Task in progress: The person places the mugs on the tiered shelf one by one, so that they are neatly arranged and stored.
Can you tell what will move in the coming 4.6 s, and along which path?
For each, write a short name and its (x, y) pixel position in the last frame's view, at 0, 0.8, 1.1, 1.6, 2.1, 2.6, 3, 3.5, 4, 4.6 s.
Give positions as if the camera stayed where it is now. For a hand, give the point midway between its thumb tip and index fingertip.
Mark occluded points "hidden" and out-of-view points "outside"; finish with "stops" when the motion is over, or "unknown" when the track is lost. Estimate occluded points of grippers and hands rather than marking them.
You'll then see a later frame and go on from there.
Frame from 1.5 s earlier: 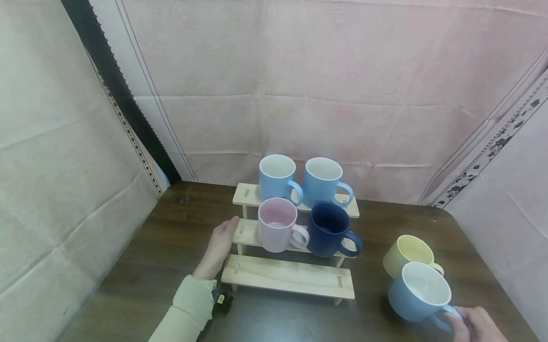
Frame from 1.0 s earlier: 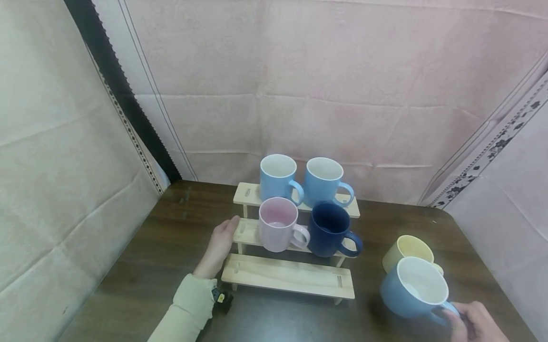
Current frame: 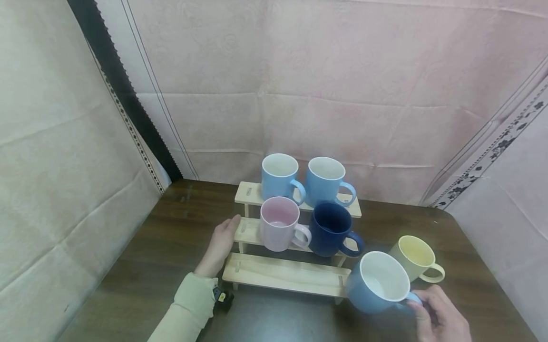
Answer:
light blue mug: (378, 282) (356, 281) (345, 282) (326, 281) (308, 280) (297, 278) (291, 278) (283, 277) (280, 276) (278, 275)
right hand: (406, 297) (382, 293) (371, 294) (349, 288) (331, 289) (320, 287) (313, 285) (305, 283) (302, 284) (299, 282)

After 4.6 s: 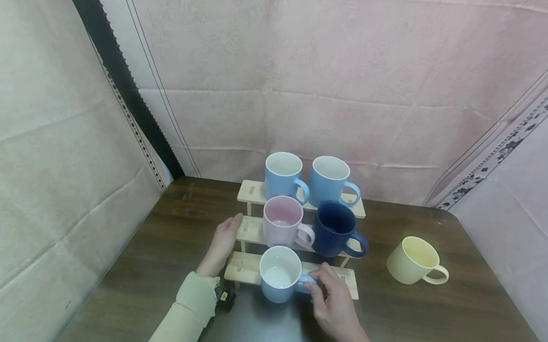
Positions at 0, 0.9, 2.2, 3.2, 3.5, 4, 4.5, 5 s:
right hand: (301, 283) (299, 281) (318, 274) (388, 263) (400, 264) (431, 268) (452, 276) (446, 274)

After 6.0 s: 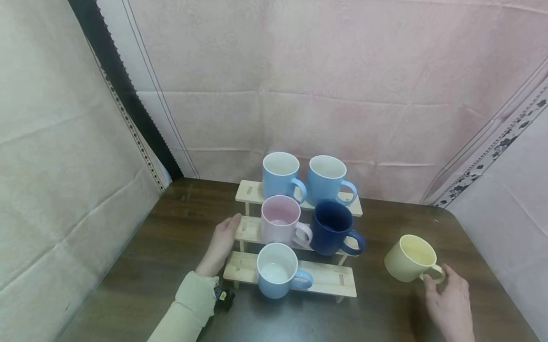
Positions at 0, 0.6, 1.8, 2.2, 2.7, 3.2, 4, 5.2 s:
yellow mug: (410, 257) (412, 262) (412, 264) (412, 265) (410, 265) (410, 265) (406, 270) (399, 271)
right hand: (438, 270) (432, 279) (426, 282) (424, 284) (424, 283) (429, 281) (432, 284) (427, 284)

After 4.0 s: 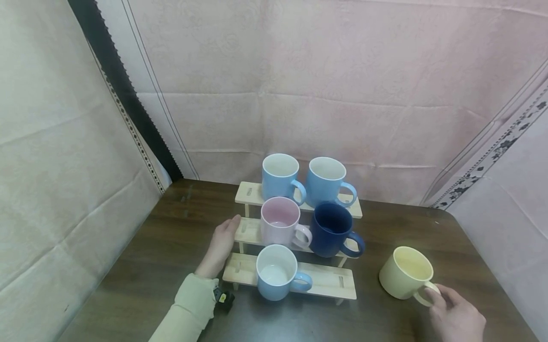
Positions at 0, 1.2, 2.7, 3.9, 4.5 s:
yellow mug: (406, 273) (399, 272) (378, 277) (354, 280) (338, 277)
right hand: (432, 286) (427, 286) (407, 288) (382, 289) (363, 286)

